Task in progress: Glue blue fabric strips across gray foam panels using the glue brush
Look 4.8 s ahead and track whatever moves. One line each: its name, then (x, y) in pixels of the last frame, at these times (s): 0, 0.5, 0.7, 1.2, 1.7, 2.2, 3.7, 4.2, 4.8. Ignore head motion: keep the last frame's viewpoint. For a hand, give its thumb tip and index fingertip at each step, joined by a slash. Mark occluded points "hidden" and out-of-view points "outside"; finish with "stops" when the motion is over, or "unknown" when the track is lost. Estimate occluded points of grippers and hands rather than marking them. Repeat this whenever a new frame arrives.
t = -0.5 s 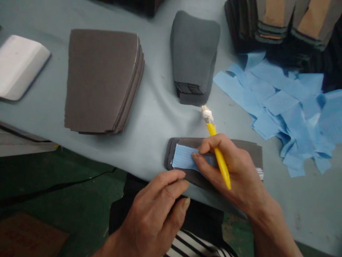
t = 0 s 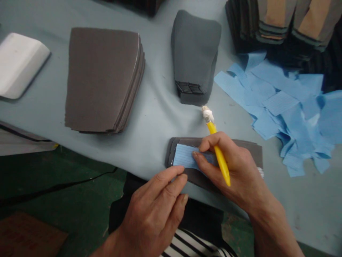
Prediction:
yellow glue brush: (217, 145) (216, 145) (216, 145) (212, 145) (211, 143) (209, 142) (209, 141) (208, 142) (205, 141)
blue fabric strip: (209, 159) (210, 158) (209, 158) (206, 158) (202, 158) (200, 158) (198, 158) (198, 158) (196, 157)
left hand: (179, 193)/(187, 180) (182, 188)/(187, 172) (182, 187)/(187, 171) (181, 187)/(186, 170) (181, 186)/(186, 170) (155, 176)/(164, 160) (174, 156)/(179, 147) stops
right hand: (198, 154)/(202, 155) (198, 154)/(201, 155) (198, 154)/(201, 155) (197, 153)/(198, 155) (194, 152)/(195, 155) (192, 153)/(195, 153) (190, 152)/(193, 151) (191, 152)/(191, 150) (190, 152)/(189, 147)

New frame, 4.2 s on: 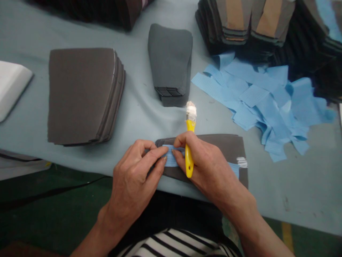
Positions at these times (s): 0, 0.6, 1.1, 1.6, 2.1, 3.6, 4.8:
yellow glue brush: (190, 140) (188, 140) (223, 150) (271, 144) (268, 143) (287, 155) (268, 180)
blue fabric strip: (183, 157) (181, 157) (198, 159) (206, 155) (204, 155) (211, 157) (207, 159)
left hand: (161, 157)/(167, 148) (162, 157)/(167, 147) (162, 158)/(167, 146) (163, 156)/(176, 142) (160, 157)/(171, 143) (165, 157)/(168, 146) (160, 157)/(164, 148)
right hand: (176, 152)/(175, 150) (175, 152)/(173, 148) (208, 155)/(207, 153) (246, 150)/(249, 149) (244, 150)/(248, 149) (240, 159)/(251, 160) (229, 194)/(240, 179)

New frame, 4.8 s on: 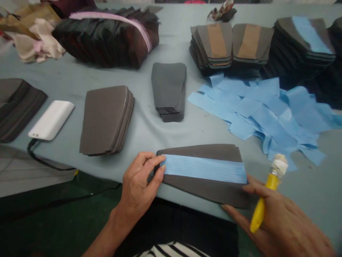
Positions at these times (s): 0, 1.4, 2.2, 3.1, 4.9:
yellow glue brush: (268, 191) (257, 177) (259, 180) (250, 179) (246, 177)
blue fabric strip: (203, 168) (197, 156) (196, 158) (197, 154) (198, 152)
stack of gray foam panels: (203, 173) (197, 160) (198, 163) (195, 159) (189, 158)
left hand: (161, 165)/(164, 157) (163, 169)/(162, 148) (154, 169)/(153, 146) (181, 157)/(174, 134) unknown
right hand: (229, 205)/(240, 190) (228, 188)/(234, 177) (225, 197)/(236, 178) (226, 186)/(234, 176) (224, 183)/(234, 176)

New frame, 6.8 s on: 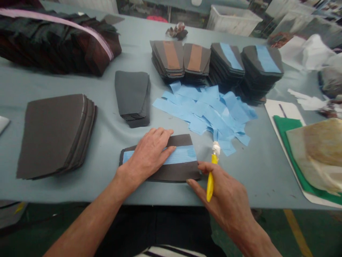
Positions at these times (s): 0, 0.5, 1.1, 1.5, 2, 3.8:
yellow glue brush: (213, 170) (214, 168) (198, 175) (197, 174) (198, 172) (245, 171)
blue fabric strip: (168, 156) (173, 157) (168, 157) (163, 158) (159, 156) (191, 155)
stack of gray foam panels: (163, 161) (166, 167) (164, 163) (162, 163) (159, 162) (190, 157)
left hand: (173, 146)/(173, 135) (174, 149)/(171, 139) (164, 149)/(161, 144) (166, 147)/(160, 144) (167, 149)/(162, 143) (208, 140)/(191, 130)
right hand: (191, 177)/(199, 168) (189, 177)/(200, 164) (179, 178)/(181, 180) (182, 175)/(182, 180) (183, 175)/(182, 181) (219, 170)/(223, 167)

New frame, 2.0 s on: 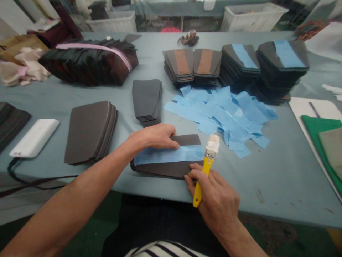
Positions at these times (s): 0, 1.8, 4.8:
yellow glue brush: (206, 170) (257, 171) outside
blue fabric strip: (170, 154) (200, 154) hidden
stack of gray foam panels: (170, 160) (199, 156) outside
left hand: (177, 147)/(172, 142) (212, 136)/(200, 129) unknown
right hand: (191, 172)/(190, 177) (227, 168)/(232, 166) outside

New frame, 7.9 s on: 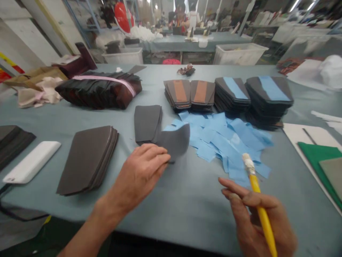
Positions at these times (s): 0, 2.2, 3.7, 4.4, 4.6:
yellow glue brush: (259, 203) (129, 164) (110, 176) (110, 176) (112, 169)
single dark gray panel: (172, 143) (106, 184) stops
left hand: (161, 159)/(169, 158) (78, 173)/(87, 165) stops
right hand: (227, 194)/(240, 205) (130, 150)/(128, 156) (112, 173)/(107, 176) (111, 175)/(112, 175) (115, 161)/(114, 166)

